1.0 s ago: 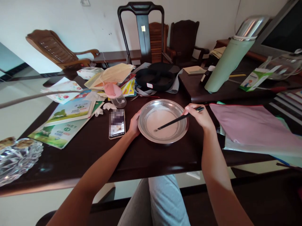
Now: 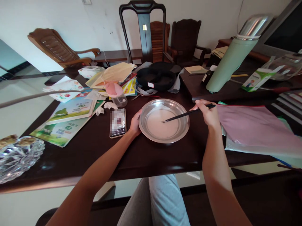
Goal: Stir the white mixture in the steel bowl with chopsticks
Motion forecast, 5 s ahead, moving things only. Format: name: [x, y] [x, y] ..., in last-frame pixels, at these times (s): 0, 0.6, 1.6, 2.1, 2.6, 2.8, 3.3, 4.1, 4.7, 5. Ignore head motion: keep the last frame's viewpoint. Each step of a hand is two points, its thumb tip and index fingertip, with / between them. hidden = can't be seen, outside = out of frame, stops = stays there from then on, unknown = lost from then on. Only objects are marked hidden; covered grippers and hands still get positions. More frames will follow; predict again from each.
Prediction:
pair of black chopsticks: [189, 114] [181, 117] [189, 113] [187, 116] [182, 117] [189, 111] [190, 116] [192, 114] [179, 116] [188, 117]
right hand: [193, 100]/[192, 111] [187, 105]/[186, 113] [194, 100]/[193, 110] [192, 102]/[192, 112] [187, 106]/[187, 114] [194, 100]/[193, 109] [195, 100]/[194, 111] [197, 99]/[195, 110] [185, 107]/[185, 113] [193, 102]/[192, 112]

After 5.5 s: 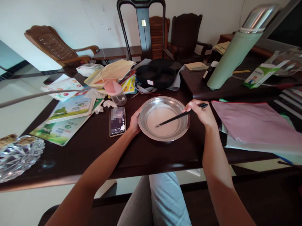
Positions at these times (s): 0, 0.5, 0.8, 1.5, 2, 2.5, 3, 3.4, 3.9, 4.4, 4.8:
pair of black chopsticks: [183, 115] [181, 112] [184, 114] [189, 107] [191, 109] [191, 110] [189, 113] [192, 111] [186, 114] [181, 112] [182, 113]
right hand: [188, 103]/[187, 112] [188, 102]/[187, 110] [188, 103]/[188, 111] [191, 93]/[192, 103] [196, 92]/[196, 104] [196, 95]/[193, 104] [193, 98]/[190, 105] [196, 95]/[192, 103] [191, 99]/[188, 106] [188, 101]/[185, 107] [188, 101]/[185, 107]

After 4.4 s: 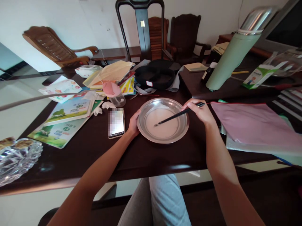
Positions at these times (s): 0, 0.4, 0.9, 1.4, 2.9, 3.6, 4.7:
pair of black chopsticks: [180, 114] [182, 115] [180, 112] [185, 109] [189, 113] [184, 110] [187, 115]
right hand: [187, 103]/[184, 109] [187, 103]/[185, 108] [187, 102]/[185, 107] [190, 100]/[187, 105] [192, 99]/[190, 106] [189, 102]/[188, 108] [190, 102]/[190, 110]

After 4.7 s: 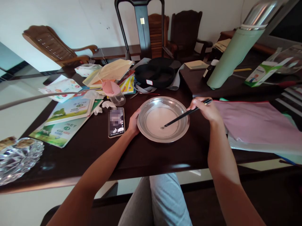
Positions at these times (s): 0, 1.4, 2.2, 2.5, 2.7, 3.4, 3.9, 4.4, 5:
pair of black chopsticks: [187, 113] [182, 113] [189, 112] [189, 108] [181, 113] [191, 110] [185, 113] [181, 111] [190, 109]
right hand: [190, 100]/[191, 109] [187, 101]/[187, 110] [192, 98]/[192, 108] [193, 96]/[192, 105] [187, 102]/[186, 110] [194, 95]/[193, 106] [190, 100]/[190, 109] [187, 102]/[186, 109] [193, 96]/[193, 106]

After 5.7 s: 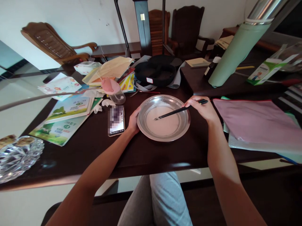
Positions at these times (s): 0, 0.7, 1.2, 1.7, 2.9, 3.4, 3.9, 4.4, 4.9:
pair of black chopsticks: [182, 110] [185, 113] [181, 113] [180, 111] [193, 111] [189, 113] [184, 112] [181, 111] [184, 109]
right hand: [188, 100]/[187, 108] [189, 101]/[190, 110] [188, 102]/[187, 109] [185, 102]/[185, 109] [197, 95]/[196, 107] [193, 98]/[192, 108] [189, 100]/[188, 109] [187, 102]/[186, 109] [190, 99]/[189, 107]

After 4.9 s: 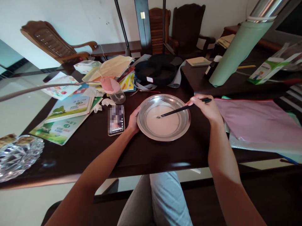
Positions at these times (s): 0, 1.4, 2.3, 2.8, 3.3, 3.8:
pair of black chopsticks: [184, 109] [193, 107] [193, 108] [195, 109] [193, 109] [192, 112]
right hand: [190, 98]/[189, 106] [198, 93]/[196, 104] [199, 95]/[196, 106] [199, 94]/[198, 105] [198, 94]/[197, 105] [196, 97]/[195, 107]

